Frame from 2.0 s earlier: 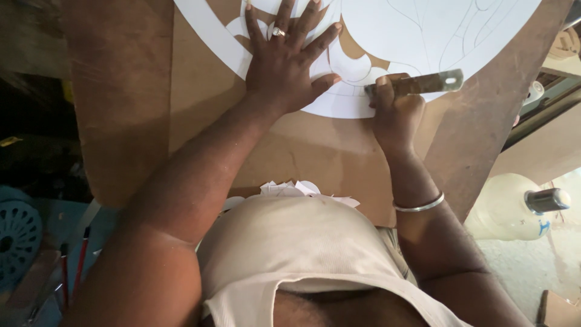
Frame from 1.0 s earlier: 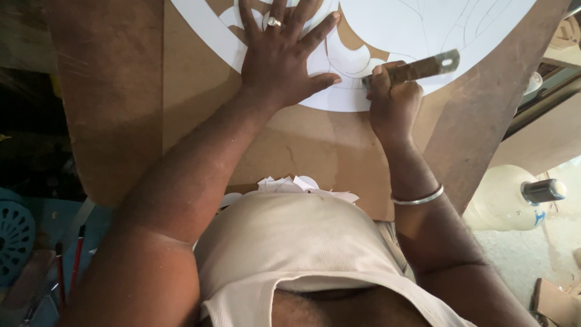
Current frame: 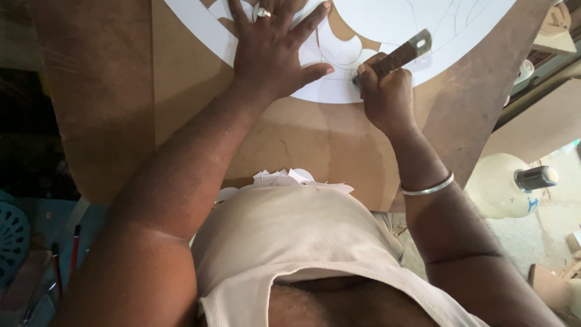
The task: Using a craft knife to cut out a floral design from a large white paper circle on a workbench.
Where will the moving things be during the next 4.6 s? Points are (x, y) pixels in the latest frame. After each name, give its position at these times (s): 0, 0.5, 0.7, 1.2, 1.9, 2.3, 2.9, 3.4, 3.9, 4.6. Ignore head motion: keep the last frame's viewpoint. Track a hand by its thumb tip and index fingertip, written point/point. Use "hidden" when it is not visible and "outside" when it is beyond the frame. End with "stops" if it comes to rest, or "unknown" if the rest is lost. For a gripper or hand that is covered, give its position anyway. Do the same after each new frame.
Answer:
metal craft knife: (394, 60) (412, 69) (411, 69) (408, 65) (400, 59) (400, 62) (418, 99) (390, 139) (431, 86) (392, 8)
large white paper circle with floral design: (370, 22) (370, 22) (370, 22) (370, 22) (370, 22) (370, 22) outside outside (429, 12) (429, 12)
left hand: (329, 69)/outside (331, 70)/(326, 2) (329, 68)/(324, 7) (330, 64)/(327, 8) (331, 64)/(327, 5) (328, 65)/(326, 7) (312, 103)/(328, 18) (307, 36)/outside (322, 82)/(305, 5) (323, 84)/(312, 13)
right hand: (363, 67)/(362, 75) (375, 65)/(373, 72) (377, 63)/(375, 70) (376, 62)/(374, 69) (369, 67)/(369, 72) (370, 71)/(368, 76) (407, 70)/(404, 50) (382, 111)/(378, 91) (401, 65)/(398, 52) (359, 12)/(354, 18)

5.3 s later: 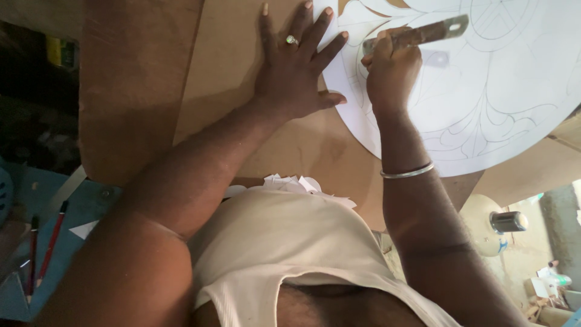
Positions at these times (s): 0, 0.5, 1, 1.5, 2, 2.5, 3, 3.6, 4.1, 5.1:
metal craft knife: (416, 35) (416, 30) (412, 33) (410, 33) (407, 38) (404, 44) (405, 45) (402, 50) (401, 52) (398, 36)
left hand: (343, 102)/(345, 34) (343, 101)/(344, 34) (341, 101)/(342, 35) (342, 100)/(342, 34) (341, 101)/(342, 35) (341, 100)/(342, 34) (343, 99)/(344, 32) (342, 101)/(343, 34) (343, 100)/(343, 33) (341, 102)/(323, 21)
right hand: (384, 35)/(376, 41) (382, 34)/(374, 41) (380, 38)/(373, 42) (377, 39)/(371, 48) (374, 45)/(371, 52) (373, 52)/(370, 58) (371, 55)/(370, 66) (370, 64)/(368, 70) (370, 67)/(369, 72) (362, 41)/(361, 42)

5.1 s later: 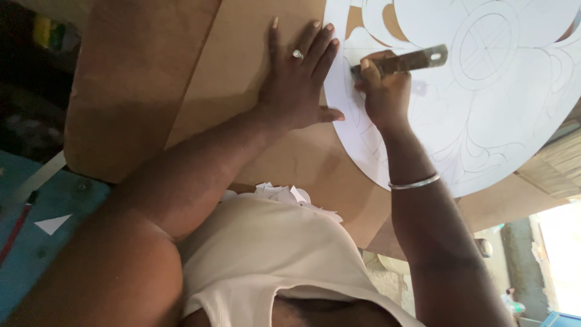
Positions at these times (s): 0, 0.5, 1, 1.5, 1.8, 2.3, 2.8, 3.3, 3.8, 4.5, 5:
metal craft knife: (399, 64) (393, 48) (390, 39) (388, 36) (388, 40) (387, 49) (386, 61) (388, 71) (387, 78) (414, 93) (409, 89)
right hand: (366, 63)/(364, 64) (360, 49)/(357, 52) (360, 44)/(358, 49) (358, 44)/(358, 53) (358, 51)/(357, 58) (357, 63)/(357, 70) (357, 72)/(357, 80) (360, 83)/(359, 89) (360, 91)/(360, 99) (374, 94)/(373, 98) (374, 92)/(372, 95)

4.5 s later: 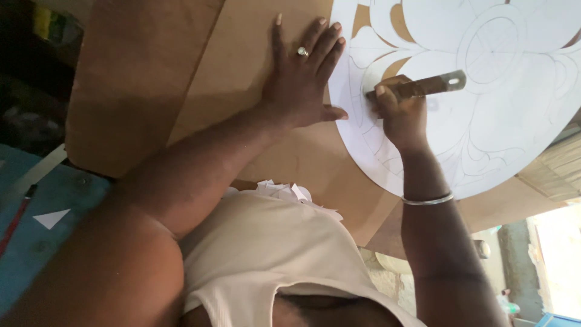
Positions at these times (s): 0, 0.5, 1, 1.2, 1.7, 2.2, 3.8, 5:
metal craft knife: (417, 88) (412, 85) (417, 92) (417, 95) (434, 96) (432, 97) (506, 192) hidden
large white paper circle with floral design: (468, 77) (468, 77) (468, 77) (468, 77) (468, 77) (468, 77) (459, 74) (474, 100)
left hand: (343, 117)/(340, 39) (343, 118)/(340, 41) (349, 81)/(356, 53) (351, 59)/(352, 59) (341, 62)/(348, 55) (337, 74)/(339, 63) (334, 127)/(333, 98) (334, 130)/(338, 99)
right hand: (376, 90)/(375, 94) (376, 88)/(373, 92) (382, 86)/(378, 81) (386, 84)/(382, 79) (416, 81)/(403, 74) (413, 83)/(400, 76) (509, 183)/(493, 174) unknown

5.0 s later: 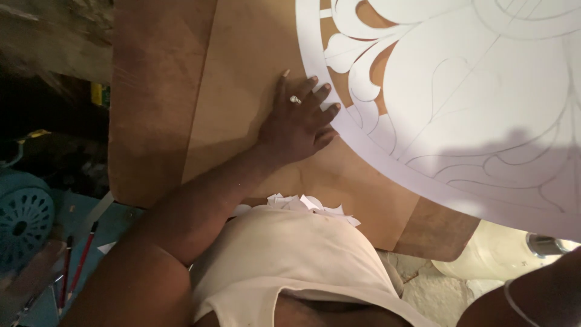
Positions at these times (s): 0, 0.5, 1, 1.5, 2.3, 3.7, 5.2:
metal craft knife: hidden hidden hidden (407, 117) (404, 83) (402, 74) (391, 89)
large white paper circle with floral design: (463, 86) (445, 43) (324, 10) (204, 26) (194, 58) stops
left hand: (335, 136)/(335, 107) (339, 144)/(339, 112) (334, 166)/(333, 132) (343, 166)/(351, 138) (330, 115)/(337, 84) (327, 109)/(334, 83) (328, 109)/(333, 81)

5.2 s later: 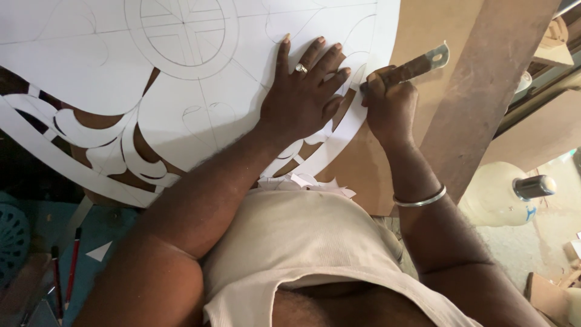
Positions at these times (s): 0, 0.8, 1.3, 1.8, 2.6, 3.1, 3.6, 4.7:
metal craft knife: (407, 71) outside (488, 57) (409, 152) (415, 124) (379, 35) (375, 33) (367, 30)
large white paper circle with floral design: (192, 65) (193, 54) (255, 33) (380, 38) (415, 26) (414, 33) stops
left hand: (341, 99)/(345, 69) (344, 109)/(343, 62) (335, 102)/(356, 33) (329, 89)/(356, 8) (319, 89)/(316, 41) (318, 87)/(324, 59) stops
right hand: (374, 78)/(368, 84) outside (447, 56)/(435, 57) (387, 147)/(376, 146) (387, 118)/(378, 116) (340, 50)/(344, 49) (337, 45)/(342, 46) (335, 44)/(339, 48)

